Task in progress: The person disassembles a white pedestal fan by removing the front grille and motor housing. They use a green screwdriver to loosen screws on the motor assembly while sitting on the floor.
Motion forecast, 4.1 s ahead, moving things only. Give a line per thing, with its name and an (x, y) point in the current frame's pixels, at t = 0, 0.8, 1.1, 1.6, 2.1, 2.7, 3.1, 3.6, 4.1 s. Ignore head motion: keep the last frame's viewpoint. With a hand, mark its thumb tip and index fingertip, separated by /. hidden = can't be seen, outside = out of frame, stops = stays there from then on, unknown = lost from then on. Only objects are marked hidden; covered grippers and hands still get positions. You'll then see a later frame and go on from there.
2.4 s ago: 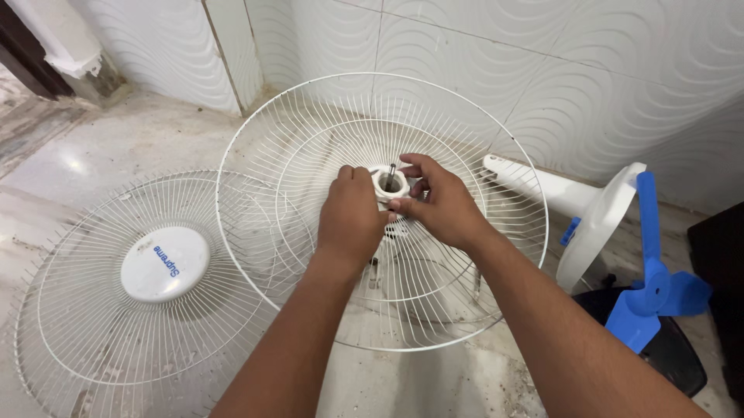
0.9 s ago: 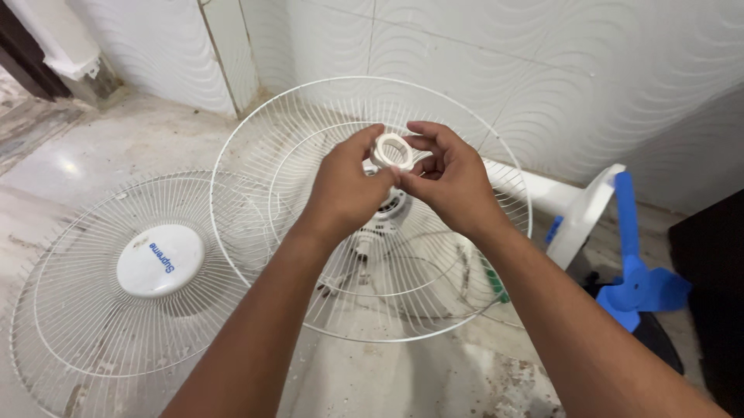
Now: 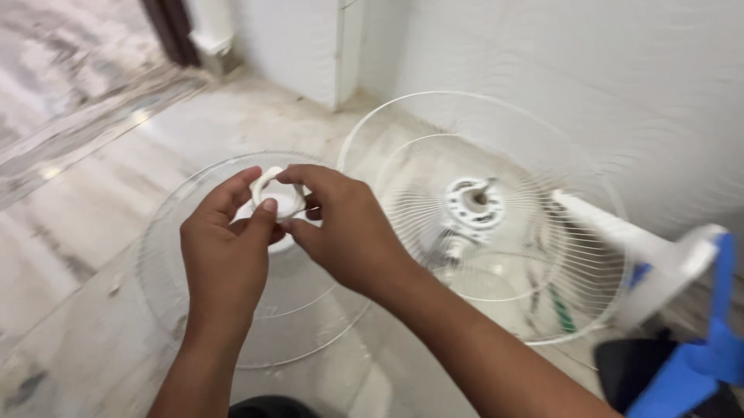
white plastic ring nut: (277, 194) (120, 367) (140, 346) stops
white rear fan grille with perforated hub: (477, 207) (477, 207) (477, 207) (477, 207) (477, 207) (477, 207) (490, 200) (511, 155) (337, 154)
left hand: (269, 200)/(259, 172) (105, 370)/(92, 356) (109, 341)/(63, 338) (397, 239)/(371, 205) (488, 276)/(471, 218) (418, 198)/(369, 143) (370, 198)/(355, 176) (354, 174)/(338, 148) (139, 201)/(129, 174)
right hand: (289, 224)/(281, 176) (138, 369)/(132, 335) (142, 337)/(129, 304) (451, 216)/(443, 190) (522, 256)/(526, 222) (546, 248)/(552, 211) (635, 237)/(628, 223) (696, 202)/(695, 178) (506, 193)/(519, 151)

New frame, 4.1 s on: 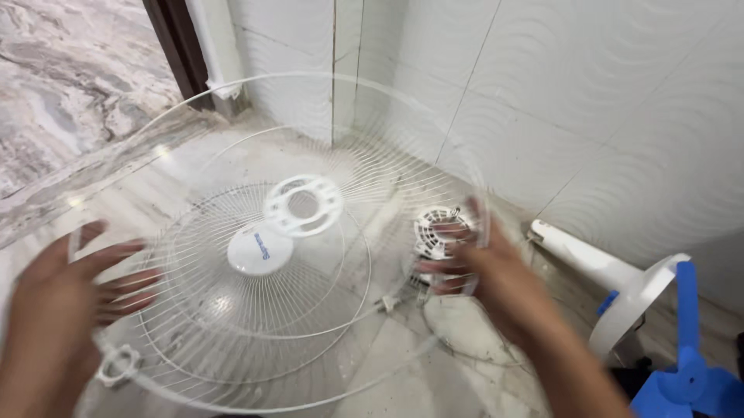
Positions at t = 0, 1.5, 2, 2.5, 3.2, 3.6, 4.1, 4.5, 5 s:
white rear fan grille with perforated hub: (302, 209) (258, 260) stops
white fan motor housing: (442, 235) (442, 235) (442, 235) (442, 235) (442, 235) (442, 235) (442, 235) (442, 235) (458, 251)
left hand: (108, 254)/(102, 227) (267, 373)/(236, 331) (293, 376)/(291, 344) (296, 379)/(295, 355) (307, 377)/(303, 353) (306, 375)/(301, 351) (315, 369)/(312, 347) (403, 316)/(400, 296) (464, 254)/(452, 223)
right hand: (459, 246)/(474, 206) (521, 363)/(516, 323) (559, 349)/(561, 323) (537, 351)/(541, 326) (517, 360)/(523, 323) (511, 384)/(507, 347) (510, 389)/(506, 352) (509, 348)/(506, 316) (467, 250)/(474, 223)

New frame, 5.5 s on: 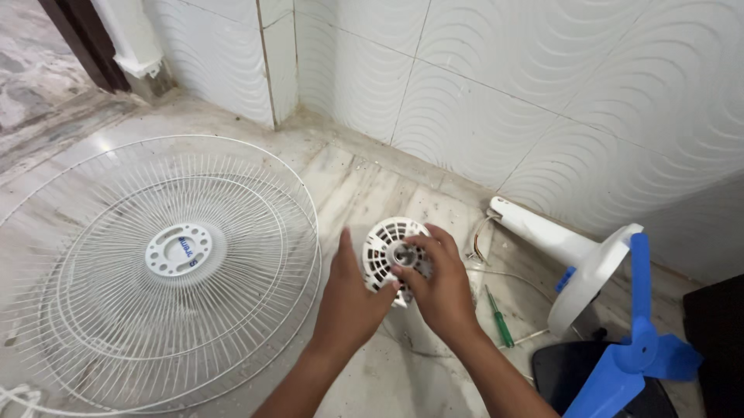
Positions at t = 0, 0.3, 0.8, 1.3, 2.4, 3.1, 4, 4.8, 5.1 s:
white fan motor housing: (398, 255) (409, 265) (418, 267) (420, 277) (421, 276) (431, 282) (430, 284) (428, 277) (428, 277)
green screwdriver: (500, 320) (500, 320) (500, 320) hidden (501, 258) (476, 287) (492, 284) stops
left hand: (395, 284)/(342, 228) (407, 322)/(364, 265) (388, 312)/(373, 264) (387, 319)/(376, 266) (393, 314)/(380, 267) (398, 323)/(384, 272) stops
right hand: (396, 269)/(408, 242) (411, 278)/(424, 253) (415, 277)/(435, 252) (430, 301)/(434, 264) (519, 277)/(521, 269) (473, 291)/(477, 279) (490, 290)/(497, 277) stops

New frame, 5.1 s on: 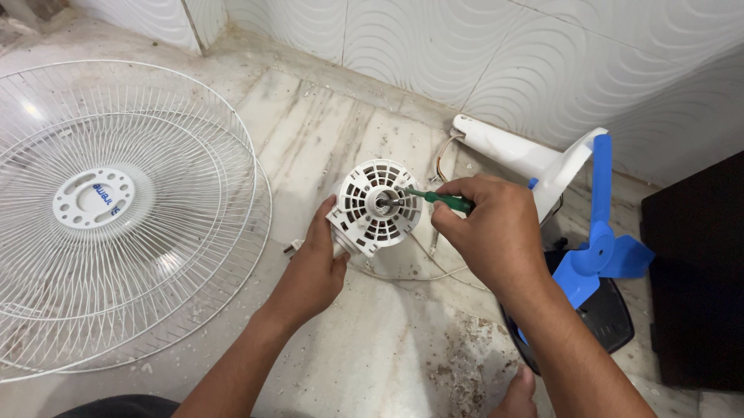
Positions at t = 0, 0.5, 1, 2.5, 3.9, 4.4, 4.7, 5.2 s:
green screwdriver: (441, 199) (442, 197) (435, 194) (437, 197) (434, 191) (434, 191) (422, 174) (424, 200)
left hand: (347, 255)/(331, 196) (346, 255)/(331, 197) (347, 255)/(333, 197) (351, 256)/(340, 199) (393, 259)/(363, 186) (383, 248)/(348, 173) (368, 236)/(348, 166) (348, 219)/(306, 192)
right hand: (440, 207)/(445, 191) (441, 209)/(444, 190) (437, 204)/(437, 187) (440, 184)/(446, 187) (440, 172)/(432, 188) (439, 177)/(433, 188) (426, 191)/(419, 174) (403, 220)/(412, 185)

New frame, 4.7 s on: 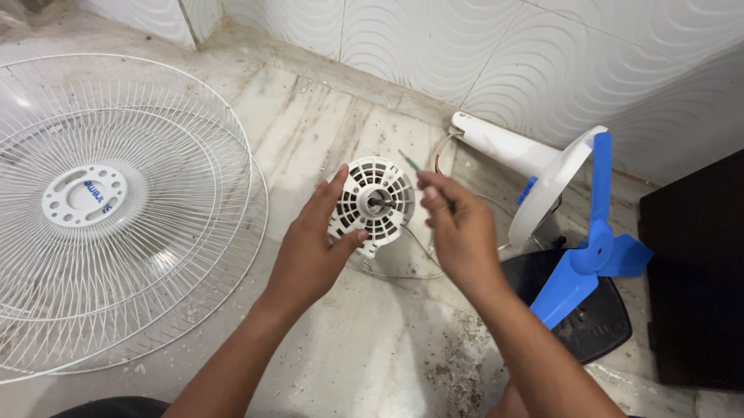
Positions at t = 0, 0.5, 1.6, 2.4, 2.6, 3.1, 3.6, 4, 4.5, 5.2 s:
white fan motor housing: (372, 202) (372, 204) (380, 203) (351, 205) (360, 208) (366, 214) (365, 214) (354, 208) (366, 213) (366, 215)
green screwdriver: (420, 172) (422, 198) (432, 191) (411, 188) (418, 187) (425, 193) (419, 194) (428, 178) (426, 188) (421, 192)
left hand: (365, 235)/(344, 163) (345, 217)/(302, 189) (358, 219)/(330, 198) (340, 241)/(335, 191) (349, 245)/(335, 187) (354, 251)/(324, 182) (379, 263)/(331, 168) (378, 254)/(317, 173) (384, 260)/(338, 170) (379, 265)/(338, 171)
right hand: (424, 189)/(417, 172) (401, 218)/(410, 183) (416, 209)/(421, 180) (396, 210)/(403, 180) (403, 208)/(410, 181) (408, 209)/(415, 184) (410, 199)/(410, 186) (425, 177)/(416, 172) (418, 186)/(416, 182) (413, 196)/(408, 187)

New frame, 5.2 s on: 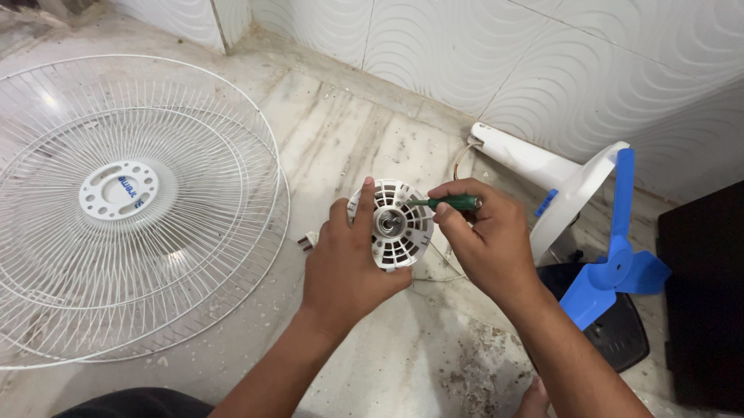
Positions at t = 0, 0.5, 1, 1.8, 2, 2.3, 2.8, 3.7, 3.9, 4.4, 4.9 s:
green screwdriver: (448, 203) (445, 203) (442, 200) (450, 210) (445, 209) (444, 212) (442, 215) stops
left hand: (402, 273)/(365, 179) (403, 277)/(367, 179) (404, 282)/(380, 184) (401, 287)/(376, 183) (403, 286)/(376, 184) (405, 283)/(376, 183) (403, 285)/(374, 183) stops
right hand: (441, 207)/(435, 198) (439, 207)/(436, 198) (439, 208)/(437, 197) (436, 213)/(439, 207) (434, 206)/(440, 209) (432, 209)/(438, 208) (434, 218)/(440, 205) (436, 194)/(454, 188) (426, 206)/(446, 195) (432, 209)/(445, 196) (438, 209)/(448, 186)

